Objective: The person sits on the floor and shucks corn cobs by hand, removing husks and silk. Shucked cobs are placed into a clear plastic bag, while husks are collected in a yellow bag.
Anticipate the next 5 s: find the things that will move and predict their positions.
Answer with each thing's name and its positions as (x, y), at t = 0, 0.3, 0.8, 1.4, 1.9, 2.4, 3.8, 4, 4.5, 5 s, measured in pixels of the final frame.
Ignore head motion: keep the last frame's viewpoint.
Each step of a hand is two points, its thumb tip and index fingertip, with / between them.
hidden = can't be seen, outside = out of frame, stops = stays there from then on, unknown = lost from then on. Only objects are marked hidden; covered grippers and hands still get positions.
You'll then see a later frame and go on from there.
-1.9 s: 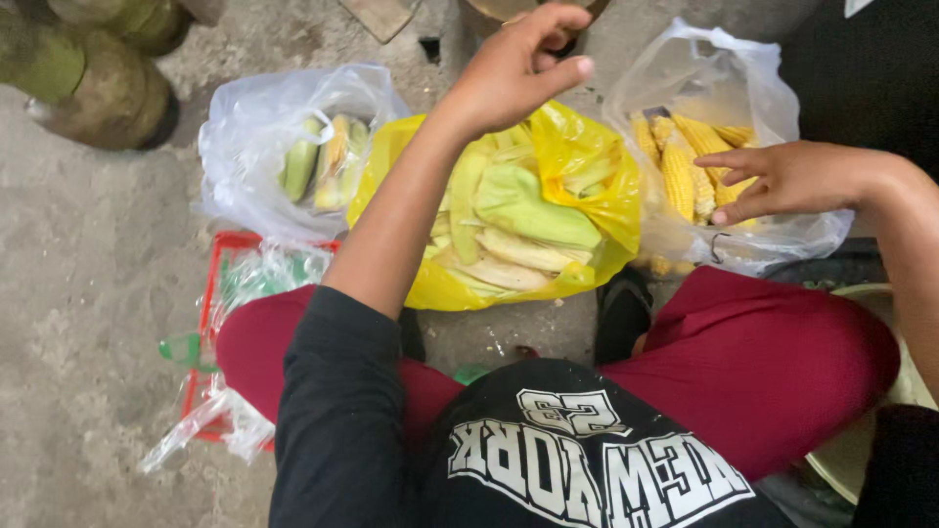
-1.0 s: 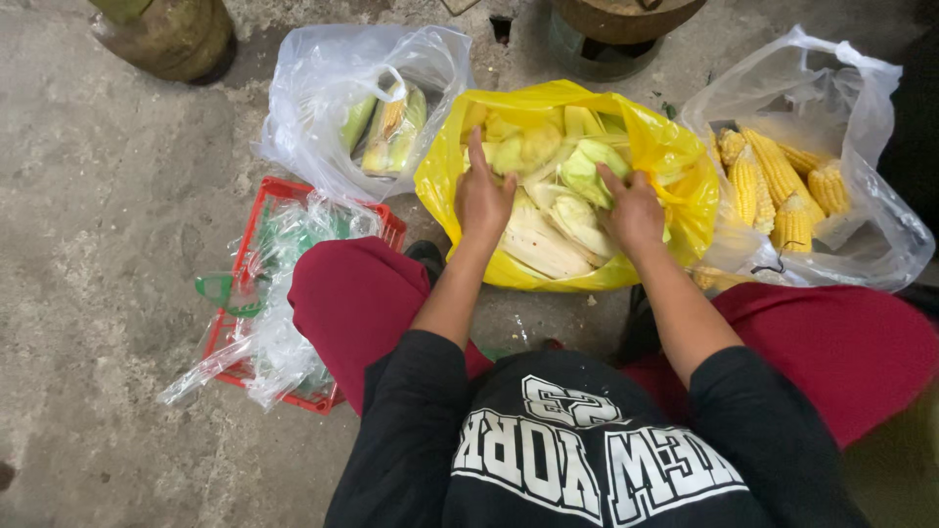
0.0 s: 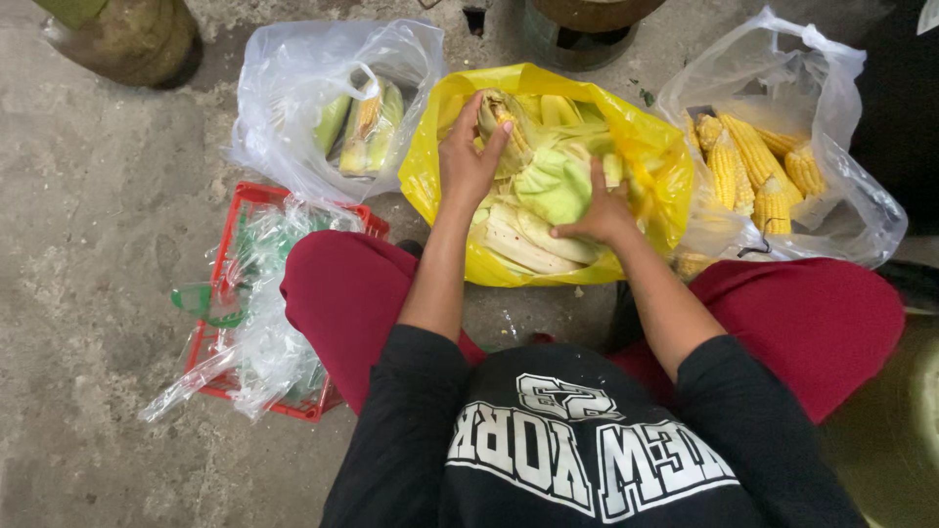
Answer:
ear of yellow corn: (503, 129) (457, 123) (545, 155) (551, 185) (552, 197) (545, 162) (460, 134) (484, 145) (513, 152) (528, 156)
pile of pale green corn husks: (546, 198) (529, 189) (532, 208) (532, 208) (532, 208) (532, 208) (530, 200) (537, 199) (539, 207) (539, 207)
left hand: (508, 127)/(481, 94) (459, 118)/(427, 78) (538, 147)/(524, 107) (548, 164)/(551, 144) (540, 153)/(543, 150) (504, 136)/(502, 121) (441, 122)/(409, 106) (471, 133)/(438, 115) (507, 148)/(484, 119) (565, 163)/(492, 123)
right hand: (558, 235)/(603, 156) (530, 234)/(549, 157) (569, 128)/(558, 110) (571, 145)/(569, 150) (574, 140)/(573, 151) (632, 108)/(610, 106) (534, 212)/(535, 195) (516, 251)/(526, 197) (519, 200)/(534, 148) (523, 172)/(525, 150)

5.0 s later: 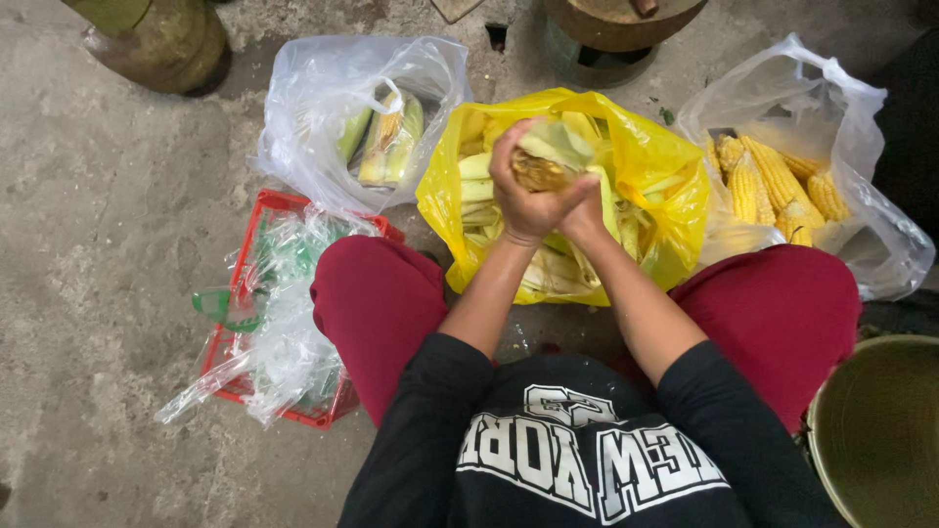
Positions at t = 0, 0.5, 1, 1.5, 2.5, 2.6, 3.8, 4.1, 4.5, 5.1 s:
ear of yellow corn: (543, 164) (486, 158) (491, 160) (555, 167) (470, 134) (471, 135) (506, 156) (517, 154) (534, 172) (441, 155)
pile of pale green corn husks: (552, 220) (552, 220) (562, 191) (557, 218) stops
left hand: (580, 172)/(510, 131) (494, 116)/(459, 96) (521, 147)/(487, 89) (588, 189)/(547, 87) (468, 113)/(457, 105) (466, 114)/(454, 105) (516, 165)/(493, 125) (537, 170)/(512, 121) (552, 180)/(529, 136) (396, 112)/(439, 118)
right hand: (536, 180)/(539, 159) (520, 233)/(541, 230) (532, 231)/(538, 188) (575, 134)/(553, 136) (600, 172)/(603, 195) (591, 181)/(597, 192) (520, 200)/(525, 151) (523, 185)/(526, 152) (531, 188)/(533, 175) (494, 236)/(510, 217)

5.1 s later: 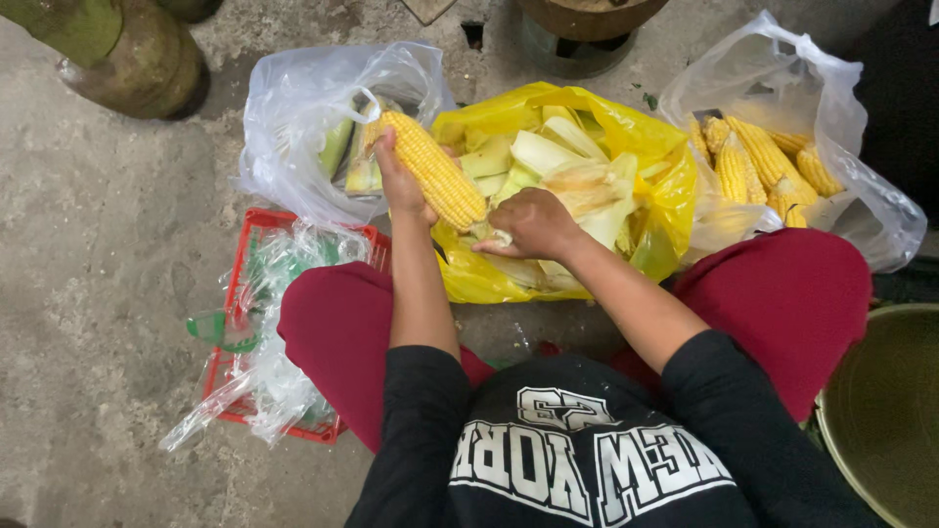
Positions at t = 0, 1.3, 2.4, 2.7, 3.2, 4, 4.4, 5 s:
ear of yellow corn: (431, 170) (562, 133) (581, 154) (587, 158) (601, 147) (608, 139) (609, 128) (550, 133)
left hand: (383, 131)/(426, 133) (513, 132)/(517, 124) (521, 132)/(519, 116) (494, 123)/(498, 119) (515, 146)/(491, 107) (522, 171)/(513, 122) (540, 172)/(535, 143) (553, 151)/(557, 154)
right hand: (489, 246)/(504, 227) (553, 186)/(580, 132) (621, 172)/(581, 157) (630, 176)/(587, 161) (643, 164)/(597, 147) (657, 152)/(596, 146) (662, 132)/(603, 134) (551, 194)/(574, 130)

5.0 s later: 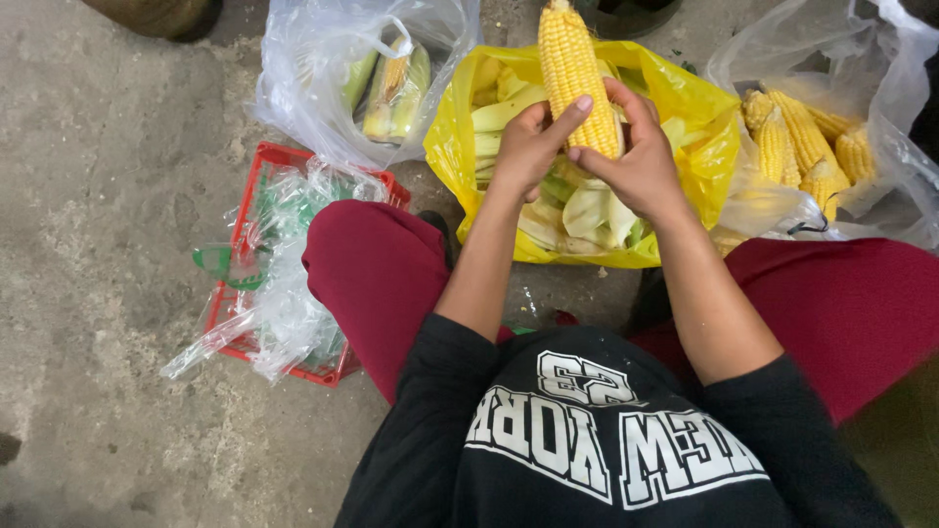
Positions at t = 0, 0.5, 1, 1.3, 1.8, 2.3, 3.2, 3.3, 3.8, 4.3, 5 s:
ear of yellow corn: (578, 85) (508, 58) (512, 66) (495, 86) (495, 92) (541, 80) (579, 41) (591, 58) (576, 85) (566, 85) (511, 68)
left hand: (579, 105)/(582, 111) (516, 82)/(514, 66) (527, 95)/(512, 70) (530, 90)/(511, 72) (492, 102)/(517, 79) (556, 128)/(534, 60) (601, 104)/(554, 27) (607, 116)/(563, 37) (587, 134)/(560, 58) (550, 131)/(546, 46) (500, 99)/(529, 27)
right hand: (573, 153)/(604, 84) (614, 128)/(623, 104) (575, 132)/(583, 119) (588, 116)/(589, 119) (597, 128)/(591, 133) (625, 64)/(629, 51) (635, 83)/(659, 57) (630, 76)/(649, 61) (652, 64)/(650, 40) (644, 82)/(660, 65) (622, 121)/(626, 99)

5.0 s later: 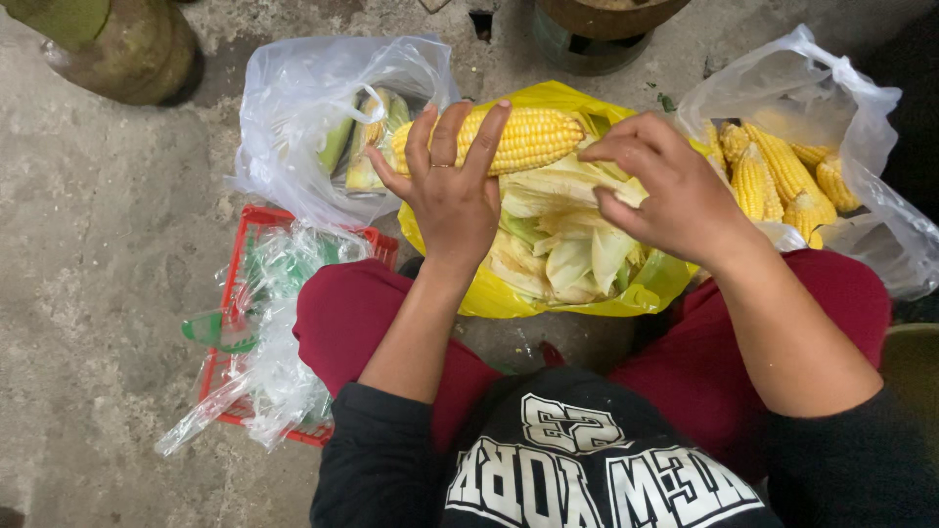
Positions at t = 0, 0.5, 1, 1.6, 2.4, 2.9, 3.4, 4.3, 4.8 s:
ear of yellow corn: (490, 142) (493, 147) (490, 147) (497, 152) (498, 151) (485, 143) (492, 147) (495, 145) (515, 138)
left hand: (482, 168)/(504, 109) (494, 151)/(531, 126) (486, 148)/(524, 122) (493, 159)/(538, 131) (498, 156)/(533, 130) (476, 151)/(511, 120) (482, 152)/(516, 123) (486, 155)/(513, 117) (516, 178)/(495, 105)
right hand: (599, 193)/(601, 173) (598, 162)/(607, 152) (621, 168)/(639, 167) (588, 175)/(595, 168) (589, 179)/(595, 165) (603, 199)/(597, 182) (583, 181)/(598, 170) (589, 177)/(590, 158) (560, 210)/(575, 207)

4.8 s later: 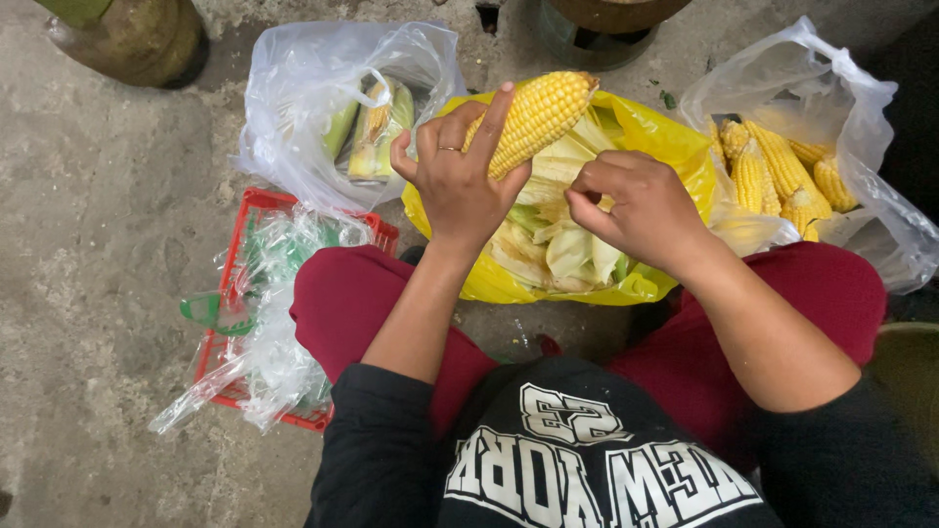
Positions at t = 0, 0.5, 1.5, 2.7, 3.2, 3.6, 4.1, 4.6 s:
ear of yellow corn: (525, 125) (534, 124) (534, 124) (502, 127) (512, 136) (505, 123) (525, 162) (542, 166)
left hand: (525, 165)/(508, 90) (533, 162)/(513, 89) (539, 157)/(507, 91) (503, 136)/(540, 117) (542, 158)/(569, 151) (507, 144)/(541, 119) (509, 171)/(538, 145) (555, 143)/(551, 133)
right hand: (568, 197)/(583, 194) (553, 171)/(561, 171) (619, 135)/(617, 154) (632, 146)/(627, 124) (639, 120)/(649, 135) (617, 133)/(618, 137) (591, 151)/(587, 127) (534, 246)/(581, 125)

